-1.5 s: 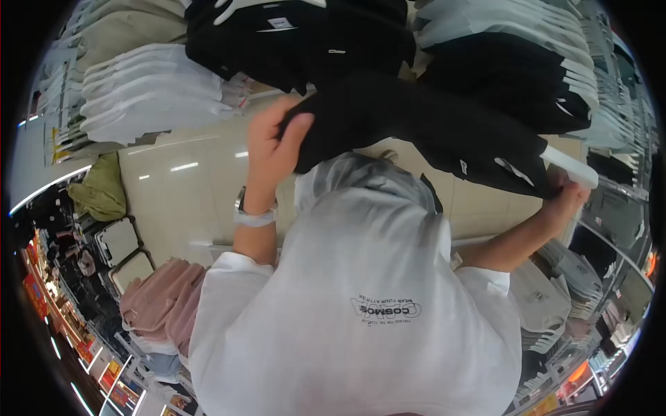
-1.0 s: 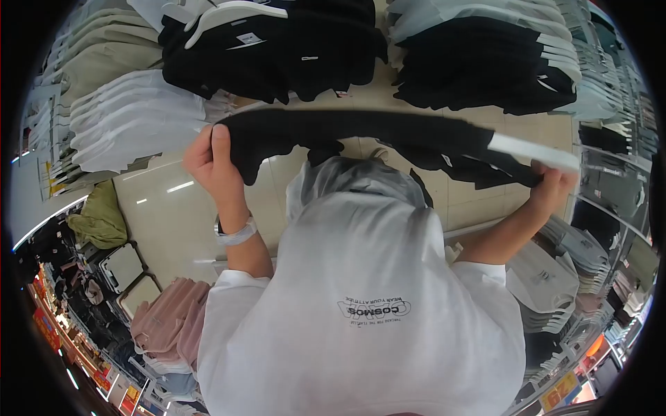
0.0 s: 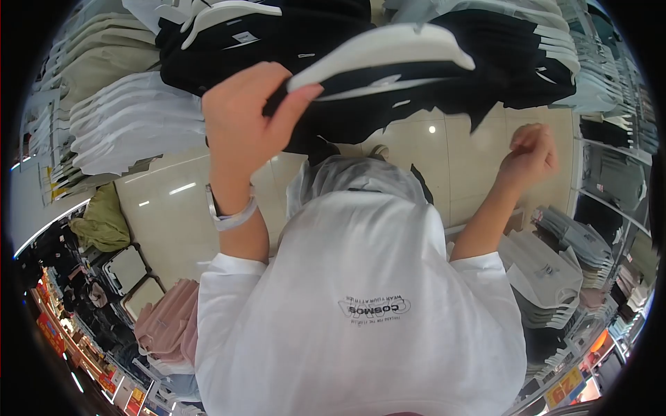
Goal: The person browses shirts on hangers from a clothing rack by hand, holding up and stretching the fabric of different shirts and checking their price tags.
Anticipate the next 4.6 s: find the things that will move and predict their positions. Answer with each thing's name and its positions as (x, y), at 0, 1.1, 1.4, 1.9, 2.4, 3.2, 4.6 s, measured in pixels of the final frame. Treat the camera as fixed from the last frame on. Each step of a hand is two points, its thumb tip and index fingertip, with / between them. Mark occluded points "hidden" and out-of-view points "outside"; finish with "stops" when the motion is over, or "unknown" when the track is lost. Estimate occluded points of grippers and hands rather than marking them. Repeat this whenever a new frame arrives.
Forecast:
black T-shirt on white hanger: (369, 104) (405, 106) (398, 103) (375, 90) (389, 89) (393, 101) (272, 80)
left hand: (319, 88)/(286, 89) (354, 103)/(338, 99) (365, 119)/(349, 96) (309, 90)/(296, 96) (306, 93)/(294, 106) (338, 110)/(329, 100) (217, 79)/(210, 68)
right hand: (542, 128)/(527, 140) (411, 144)/(400, 127) (417, 138)/(392, 110) (430, 139)/(422, 118) (473, 122)/(470, 115) (433, 175)/(436, 129) (353, 59)/(359, 50)

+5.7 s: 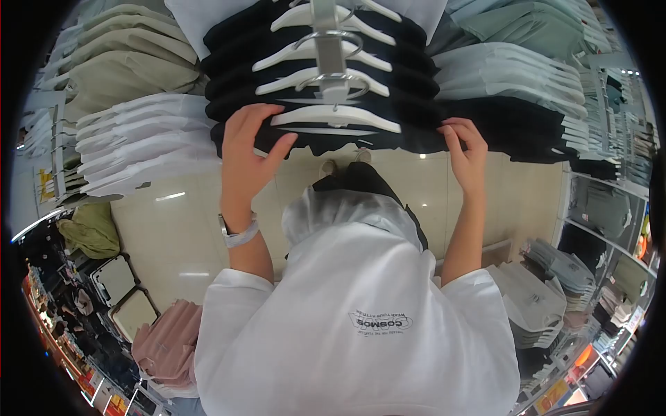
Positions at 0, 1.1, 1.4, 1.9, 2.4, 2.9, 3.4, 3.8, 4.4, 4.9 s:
black T-shirt on white hanger: (338, 137) (370, 135) (369, 151) (371, 179) stops
black T-shirt on white hanger: (333, 98) (375, 89) (459, 132) (482, 245) (477, 273) (462, 218) (436, 212) (425, 227) (410, 199) (399, 187)
left hand: (290, 136)/(278, 111) (332, 115)/(332, 112) (345, 134)/(334, 105) (357, 178)/(345, 139) (468, 265)/(460, 248) (459, 227)/(434, 234) (427, 223)/(401, 234) (422, 225)/(398, 233) (395, 216)/(367, 231) (390, 205)/(359, 221)
right hand: (445, 132)/(446, 123) (429, 100)/(434, 89) (507, 148)/(515, 139) (514, 271)/(522, 268) (528, 270)/(536, 255) (476, 237)/(487, 223) (440, 265)/(438, 252) (485, 250)/(492, 236) (443, 246)/(445, 234) (429, 257)/(423, 250)

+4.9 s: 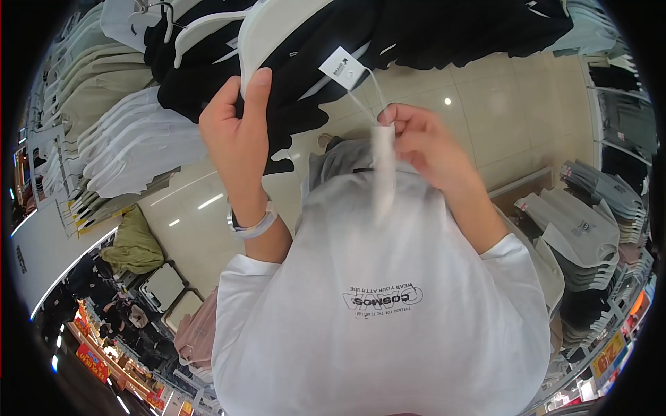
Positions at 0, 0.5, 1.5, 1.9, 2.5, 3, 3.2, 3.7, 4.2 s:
black T-shirt on white hanger: (317, 68) (330, 70) (344, 89) (376, 109) (380, 111) (387, 109) (383, 107) (363, 100) (360, 96)
left hand: (264, 67)/(255, 103) (275, 75)/(266, 104) (290, 79)/(279, 111) (354, 124)/(333, 112) (350, 115)/(333, 115) (376, 148)/(367, 144) (370, 139)/(361, 137) (338, 109)/(322, 110) (334, 104)/(313, 112)
right hand: (387, 140)/(378, 133) (422, 103)/(434, 126) (391, 128)/(387, 149) (393, 109)/(389, 128) (395, 98)/(387, 116) (402, 78)/(406, 114) (397, 82)/(404, 116) (389, 133)/(404, 126) (384, 127)/(379, 112)

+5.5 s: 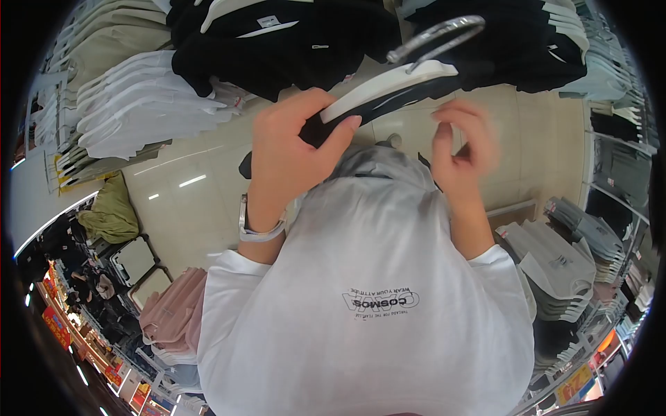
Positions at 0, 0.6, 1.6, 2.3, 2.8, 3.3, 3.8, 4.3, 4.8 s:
black T-shirt on white hanger: (380, 104) (385, 113) (421, 112) (426, 107) (428, 107) (417, 113) (421, 127) (413, 143) (416, 156)
left hand: (352, 121)/(337, 113) (314, 126)/(309, 105) (320, 135)/(321, 91) (306, 108)/(316, 91) (332, 139)/(319, 120) (299, 131)/(293, 135) (322, 174)/(292, 165) (303, 195)/(276, 190) (316, 199)/(294, 193)
right hand: (433, 130)/(429, 106) (505, 99)/(511, 98) (523, 48)/(522, 92) (523, 42)/(527, 86) (528, 44)/(536, 85) (549, 46)/(552, 90) (545, 66)/(543, 102) (567, 89)/(553, 110) (571, 106)/(554, 126)

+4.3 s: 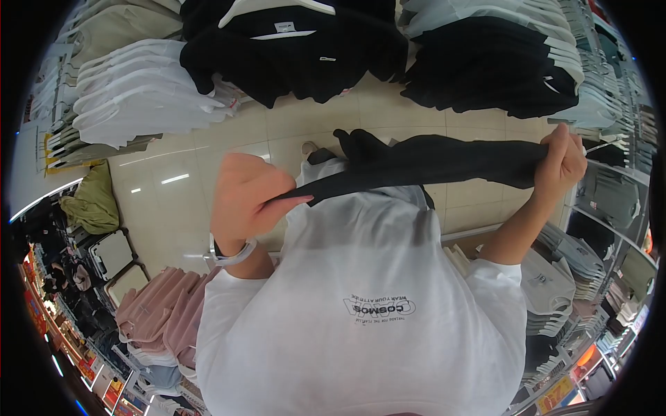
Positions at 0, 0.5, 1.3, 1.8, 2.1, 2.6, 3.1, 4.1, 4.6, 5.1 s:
black T-shirt on white hanger: (421, 161) (422, 174) (410, 135) (409, 139) (416, 136) (404, 145) (423, 158) (385, 139) (372, 135) (385, 135)
left hand: (311, 202)/(285, 195) (323, 207)/(302, 200) (279, 107)/(288, 105) (254, 120)/(264, 126) (287, 130)/(285, 124) (243, 130)/(251, 123) (402, 175)/(399, 144) (359, 157)/(341, 144) (333, 129)/(331, 121) (352, 145)/(332, 152)
right hand: (561, 122)/(546, 139) (563, 136)/(545, 153) (569, 132)/(548, 143) (575, 135)/(557, 145) (580, 141)/(558, 148) (575, 138)/(555, 148) (441, 109)/(457, 143) (433, 133)/(454, 129) (394, 137)/(405, 118) (391, 163)/(400, 160)

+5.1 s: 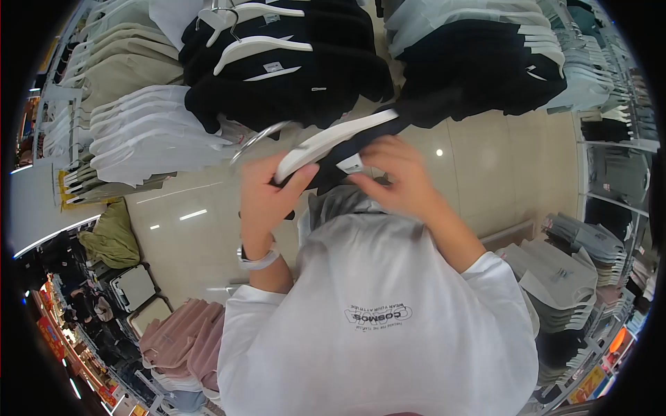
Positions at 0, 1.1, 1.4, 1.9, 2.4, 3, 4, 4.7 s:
black T-shirt on white hanger: (349, 154) (349, 142) (345, 166) (326, 133) (324, 122) (329, 143) (293, 142) (364, 108)
left hand: (316, 167)/(302, 175) (210, 194)/(213, 172) (208, 205)/(218, 182) (154, 221)/(157, 194) (156, 217)/(156, 197) (164, 209)/(163, 193) (267, 105)/(261, 88) (210, 95)/(199, 91)
right hand: (361, 179)/(369, 174) (443, 112)/(428, 120) (452, 116)/(460, 135) (450, 123)/(457, 129) (442, 141)/(464, 145) (479, 139)/(484, 141) (368, 131)/(385, 126) (438, 119)/(447, 119)

